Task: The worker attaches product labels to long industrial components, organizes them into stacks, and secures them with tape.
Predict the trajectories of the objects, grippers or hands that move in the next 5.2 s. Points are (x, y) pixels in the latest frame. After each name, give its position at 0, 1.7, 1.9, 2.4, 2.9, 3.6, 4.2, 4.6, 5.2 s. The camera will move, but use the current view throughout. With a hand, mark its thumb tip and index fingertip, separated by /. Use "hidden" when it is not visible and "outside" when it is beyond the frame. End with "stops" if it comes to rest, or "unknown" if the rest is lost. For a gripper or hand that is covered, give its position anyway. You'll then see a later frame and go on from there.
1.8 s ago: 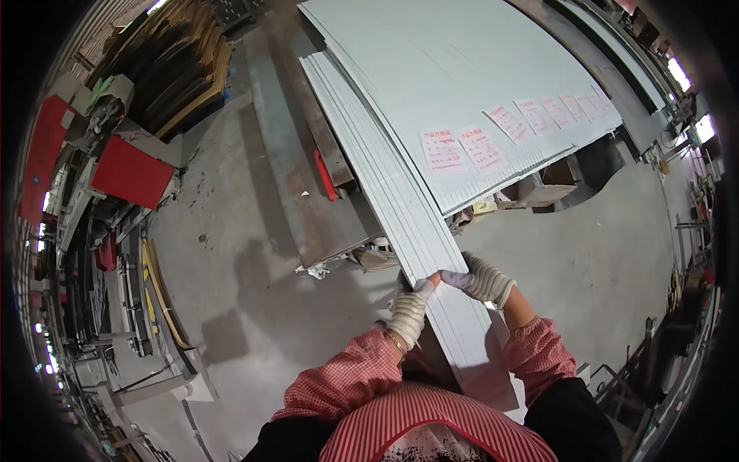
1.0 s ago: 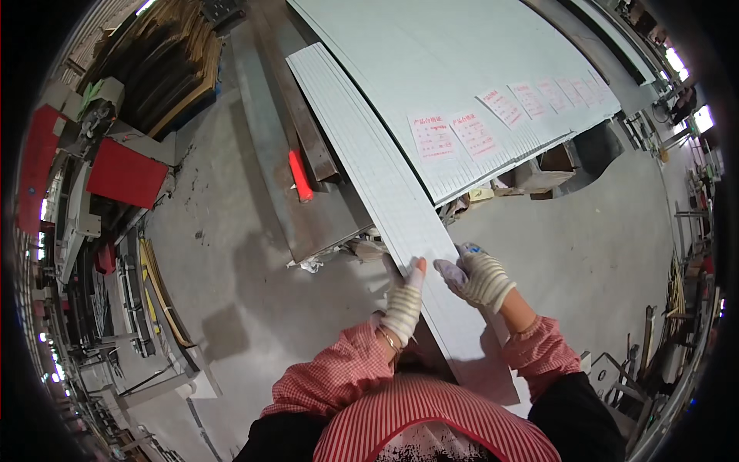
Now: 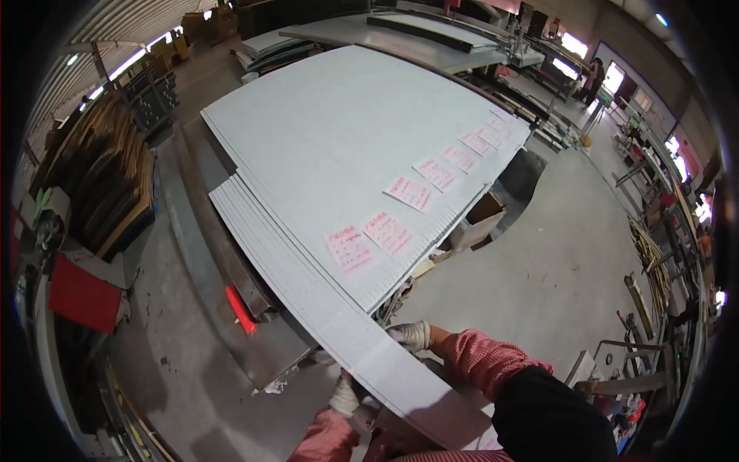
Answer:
bundle of long white strips: (341, 329) (433, 380) (432, 402) (432, 400) (432, 400) (432, 400) (432, 400) (453, 376) outside
roll of tape: hidden hidden hidden (400, 321) (403, 315) (374, 339) (445, 331) hidden hidden
red-handled knife: (239, 308) (239, 308) (239, 308) (239, 308) (239, 308) (239, 308) (225, 303) (224, 319) (224, 319)
left hand: (348, 359)/(360, 360) (399, 359)/(391, 350) (364, 354)/(342, 352) (358, 362)/(336, 354) (340, 358)/(343, 359) (371, 339)/(351, 325) (264, 299)/(242, 279) (480, 456)/(517, 423) outside
right hand: (389, 335)/(377, 338) (403, 337)/(404, 335) (391, 334)/(392, 328) (401, 338)/(394, 321) (389, 314)/(390, 316) (364, 372)/(359, 318) (444, 337)/(437, 323) (582, 449)/(582, 445) outside/(640, 438)

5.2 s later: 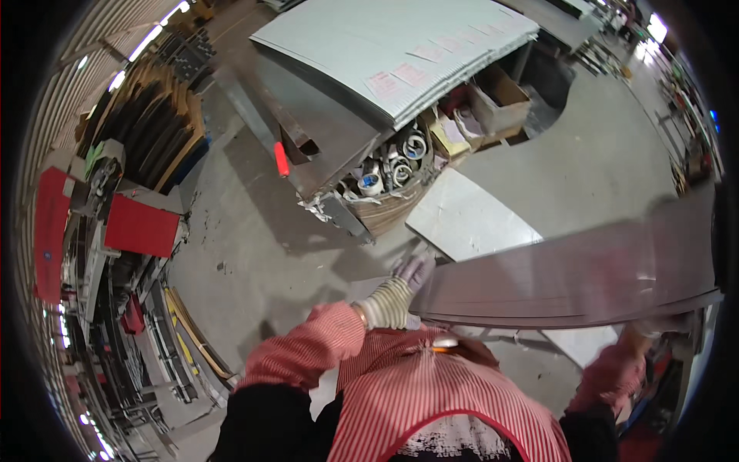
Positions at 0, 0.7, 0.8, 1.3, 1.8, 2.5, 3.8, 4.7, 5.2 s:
bundle of long white strips: (554, 283) (374, 332) (377, 318) (386, 317) (455, 228) (507, 242) (482, 213) (490, 233) (492, 234)
roll of tape: hidden hidden hidden hidden hidden hidden (418, 155) (446, 149) (557, 225)
left hand: (425, 322)/(435, 261) (327, 287)/(351, 286) (342, 279)/(366, 284) (350, 276)/(377, 282) (298, 214)/(295, 162) (388, 180)/(378, 170) (383, 174)/(384, 160) (374, 175)/(380, 180) (374, 169)/(376, 174)
right hand: (653, 284)/(668, 261) (370, 323)/(370, 291) (377, 320)/(379, 287) (390, 281)/(372, 279) (631, 220)/(626, 195) (670, 310)/(671, 314) (393, 173)/(396, 166) (428, 184)/(434, 159) (529, 276)/(541, 232)

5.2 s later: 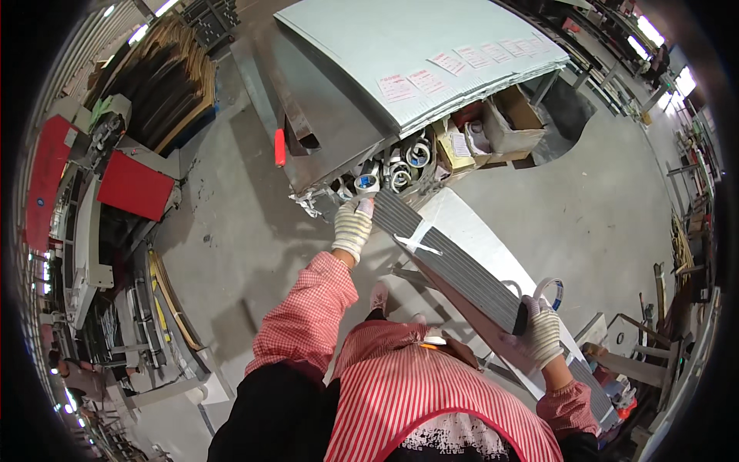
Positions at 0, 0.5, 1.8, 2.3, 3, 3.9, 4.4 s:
bundle of long white strips: (479, 289) (487, 299) (297, 56) (320, 60) stops
bundle of long white strips: (341, 49) (341, 49) (341, 49) (363, 28) (363, 57) (378, 90) (379, 79)
roll of tape: (547, 296) (557, 311) hidden (473, 144) hidden hidden (444, 144)
left hand: (371, 198)/(373, 202) (461, 287)/(488, 272) (359, 146)/(358, 118) (414, 93)/(376, 78) (413, 128)/(383, 128) (422, 171)/(421, 177) (433, 144)/(433, 148)
right hand: (506, 339)/(529, 299) (526, 351)/(544, 315) (453, 183)/(458, 195) (462, 140)/(461, 144) (449, 135)/(445, 144) (459, 142)/(445, 154) (439, 169)/(444, 129)

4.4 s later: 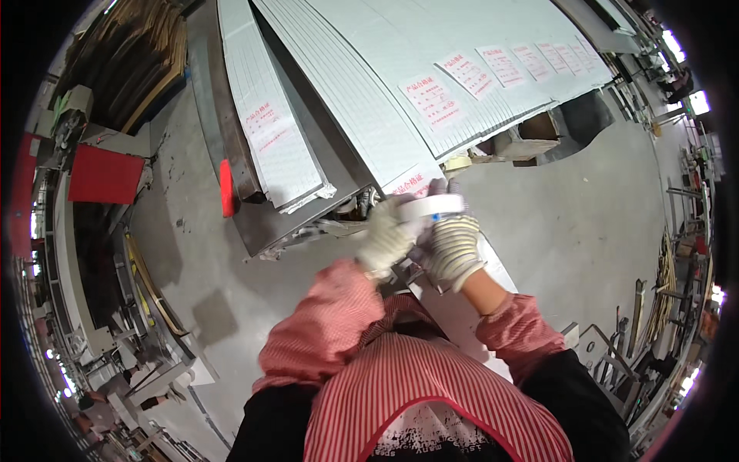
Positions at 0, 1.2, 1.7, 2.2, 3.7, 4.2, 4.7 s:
bundle of long white strips: (344, 102) (414, 195) (414, 195) (415, 200) (466, 279) (453, 274) (468, 298)
roll of tape: (431, 209) hidden hidden (405, 209) (422, 194) (432, 189) (438, 186)
left hand: (415, 212)/(416, 209) (391, 213)/(361, 198) (393, 221)/(399, 221) (397, 212)/(401, 210) (408, 212)/(379, 191) (382, 214)/(394, 209) (433, 205)/(421, 198)
right hand: (419, 248)/(434, 188) (468, 206)/(466, 183) (456, 203)/(447, 200) (413, 243)/(429, 176) (448, 240)/(405, 185) (443, 182)/(412, 198) (408, 238)/(431, 174)

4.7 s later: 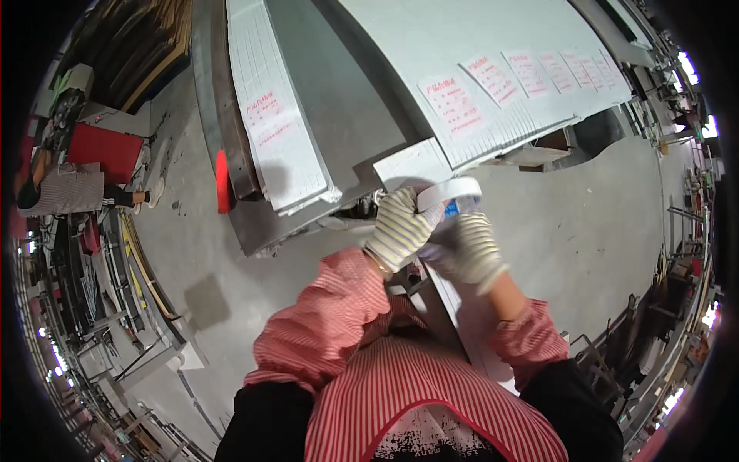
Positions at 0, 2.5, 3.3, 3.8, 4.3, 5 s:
bundle of long white strips: (473, 318) (360, 378) (256, 308) (199, 79) (252, 56) (252, 56)
bundle of long white strips: (402, 40) (402, 40) (402, 40) (402, 40) (364, 15) (372, 43)
left hand: (444, 215)/(432, 206) (305, 357)/(322, 344) (214, 327)/(235, 289) (186, 79)/(172, 81) (436, 113)/(372, 99) (443, 125)/(387, 114)
right hand: (417, 250)/(445, 183) (357, 347)/(351, 334) (360, 285)/(340, 257) (464, 250)/(467, 244) (512, 239)/(510, 241) (494, 165)/(475, 175)

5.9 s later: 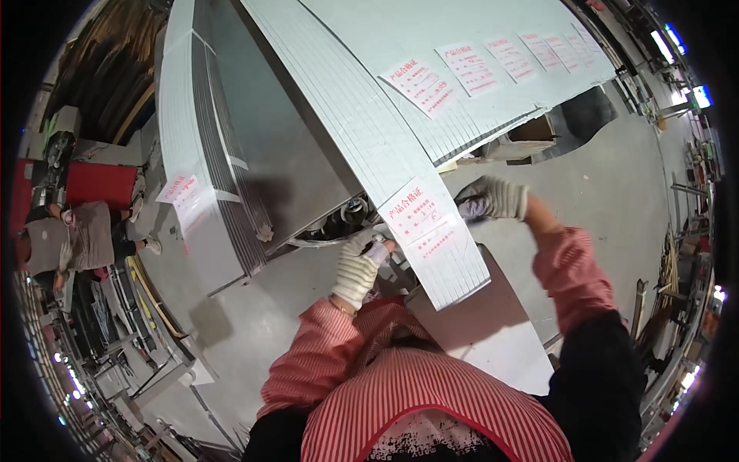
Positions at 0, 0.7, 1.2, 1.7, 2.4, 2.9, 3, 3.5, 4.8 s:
bundle of long white strips: (341, 106) (342, 96) (358, 107) (414, 216) (413, 211) (412, 206) (412, 206) (418, 213) (465, 302)
roll of tape: hidden (446, 220) (453, 212) (460, 204) (443, 202) (432, 201) (445, 211) hidden hidden
left hand: (391, 246)/(384, 243) (441, 234)/(437, 223) (445, 234)/(414, 184) (414, 226)/(391, 211) (388, 227)/(392, 222) (423, 219)/(409, 212) (441, 222)/(421, 196) (415, 214)/(379, 190) (380, 221)/(398, 220)
right hand: (462, 218)/(454, 208) (427, 251)/(437, 193) (457, 211)/(463, 210) (454, 232)/(474, 200) (449, 205)/(432, 201) (412, 238)/(438, 163) (462, 204)/(486, 123) (441, 200)/(444, 191) (445, 189)/(439, 186)

